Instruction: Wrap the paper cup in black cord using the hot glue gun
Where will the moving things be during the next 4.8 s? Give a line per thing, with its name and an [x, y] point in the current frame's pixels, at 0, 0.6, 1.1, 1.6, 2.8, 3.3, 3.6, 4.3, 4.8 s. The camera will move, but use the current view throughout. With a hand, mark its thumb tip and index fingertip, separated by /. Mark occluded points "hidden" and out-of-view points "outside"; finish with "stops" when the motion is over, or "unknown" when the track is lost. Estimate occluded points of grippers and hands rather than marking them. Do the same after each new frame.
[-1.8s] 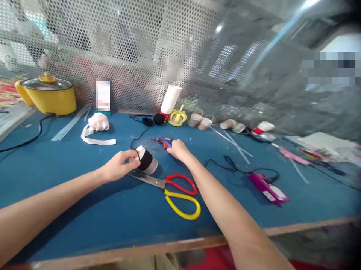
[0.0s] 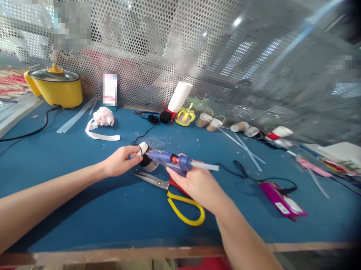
blue hot glue gun: [172, 160] [175, 160] [180, 155] [180, 153] [179, 157] [179, 156] [179, 160] [181, 156] [180, 152]
left hand: [143, 157]/[139, 162] [143, 159]/[137, 164] [143, 161]/[137, 165] [144, 162]/[140, 166] stops
right hand: [170, 169]/[168, 168] [172, 167]/[174, 174] [174, 164]/[176, 170] [176, 162]/[178, 170] [175, 166]/[178, 173] [175, 165]/[179, 173] [173, 169]/[176, 176] [175, 165]/[180, 173] [175, 161]/[179, 170]

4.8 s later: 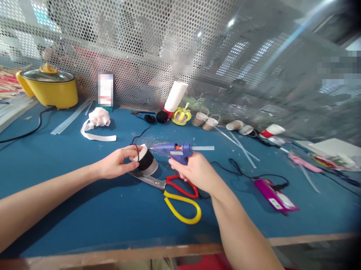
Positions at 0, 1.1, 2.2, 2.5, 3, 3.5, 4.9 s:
paper cup wrapped in black cord: [147, 160] [147, 161] [147, 160] [147, 160] [148, 161] [149, 163] [152, 166]
blue hot glue gun: [175, 151] [175, 155] [175, 147] [175, 136] hidden hidden [168, 142]
black cord: [135, 138] [135, 138] [135, 139] [135, 139] [138, 137] [144, 151] [156, 141]
left hand: [140, 164]/[137, 168] [141, 163]/[136, 168] [139, 163]/[133, 167] [139, 163]/[138, 167] [138, 168]/[140, 172] [137, 169]/[139, 172] [143, 166]/[148, 169]
right hand: [170, 160]/[175, 169] [170, 164]/[175, 172] [169, 158]/[172, 163] [171, 140]/[173, 147] [144, 132]/[148, 143] [134, 141]/[145, 151] [162, 141]/[163, 144]

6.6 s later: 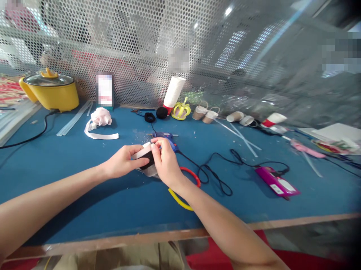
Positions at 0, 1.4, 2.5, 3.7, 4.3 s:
paper cup wrapped in black cord: [148, 159] [154, 162] [149, 152] [146, 148] [144, 148]
blue hot glue gun: [169, 140] [169, 140] [166, 135] [172, 145] [168, 150]
black cord: [154, 133] [130, 141] [122, 131] stops
left hand: [149, 160]/[145, 161] [152, 159]/[150, 164] [146, 152]/[145, 157] [141, 147]/[141, 152] [141, 148]/[142, 152]
right hand: [154, 145]/[154, 148] [100, 131]/[104, 132] [168, 144]/[171, 142] [166, 152]/[172, 160] [164, 155]/[172, 161]

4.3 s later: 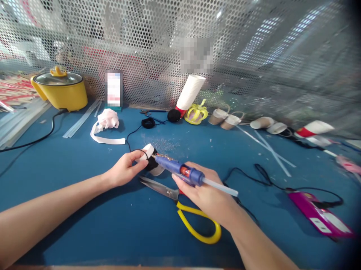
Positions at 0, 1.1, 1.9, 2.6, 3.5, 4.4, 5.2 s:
paper cup wrapped in black cord: [151, 160] [151, 160] [155, 161] [156, 162] [155, 162] [156, 162] [155, 171]
blue hot glue gun: [180, 170] [181, 172] [189, 163] [188, 161] [188, 166] [192, 141] [186, 149]
right hand: [175, 173]/[184, 182] [174, 175]/[182, 182] [180, 171]/[193, 185] [180, 168]/[190, 180] [179, 174]/[187, 184] [185, 147]/[186, 149] [138, 162]/[146, 158]

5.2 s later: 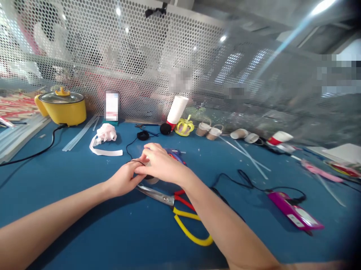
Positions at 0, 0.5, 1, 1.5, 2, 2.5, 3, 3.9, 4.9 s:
paper cup wrapped in black cord: [151, 178] [151, 169] [151, 171] [151, 172] [154, 173] [156, 173] [147, 174] stops
black cord: [127, 148] [130, 149] [137, 151] stops
left hand: [147, 174]/[148, 175] [146, 171]/[150, 170] [146, 171]/[153, 161] [147, 171]/[152, 165] [148, 175]/[155, 167] [149, 176]/[156, 171] [151, 178]/[148, 177] [148, 175]/[145, 177] [147, 176]/[144, 179]
right hand: [136, 170]/[143, 167] [152, 153]/[152, 156] [160, 153]/[159, 154] [161, 154]/[161, 156] [160, 155]/[159, 160] [160, 154]/[159, 162] [154, 162]/[152, 164] [154, 161]/[153, 163] [152, 161]/[150, 161]

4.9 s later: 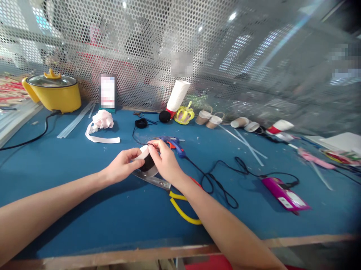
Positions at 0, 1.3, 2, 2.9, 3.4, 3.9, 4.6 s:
blue hot glue gun: [175, 144] [180, 132] [178, 157] [174, 161] [178, 159] [174, 163] [177, 152]
right hand: [150, 146]/[148, 147] [178, 143]/[181, 136] [170, 165]/[174, 172] [170, 166]/[173, 169] [172, 165]/[174, 169] [170, 170]/[171, 171] [172, 160]/[174, 167]

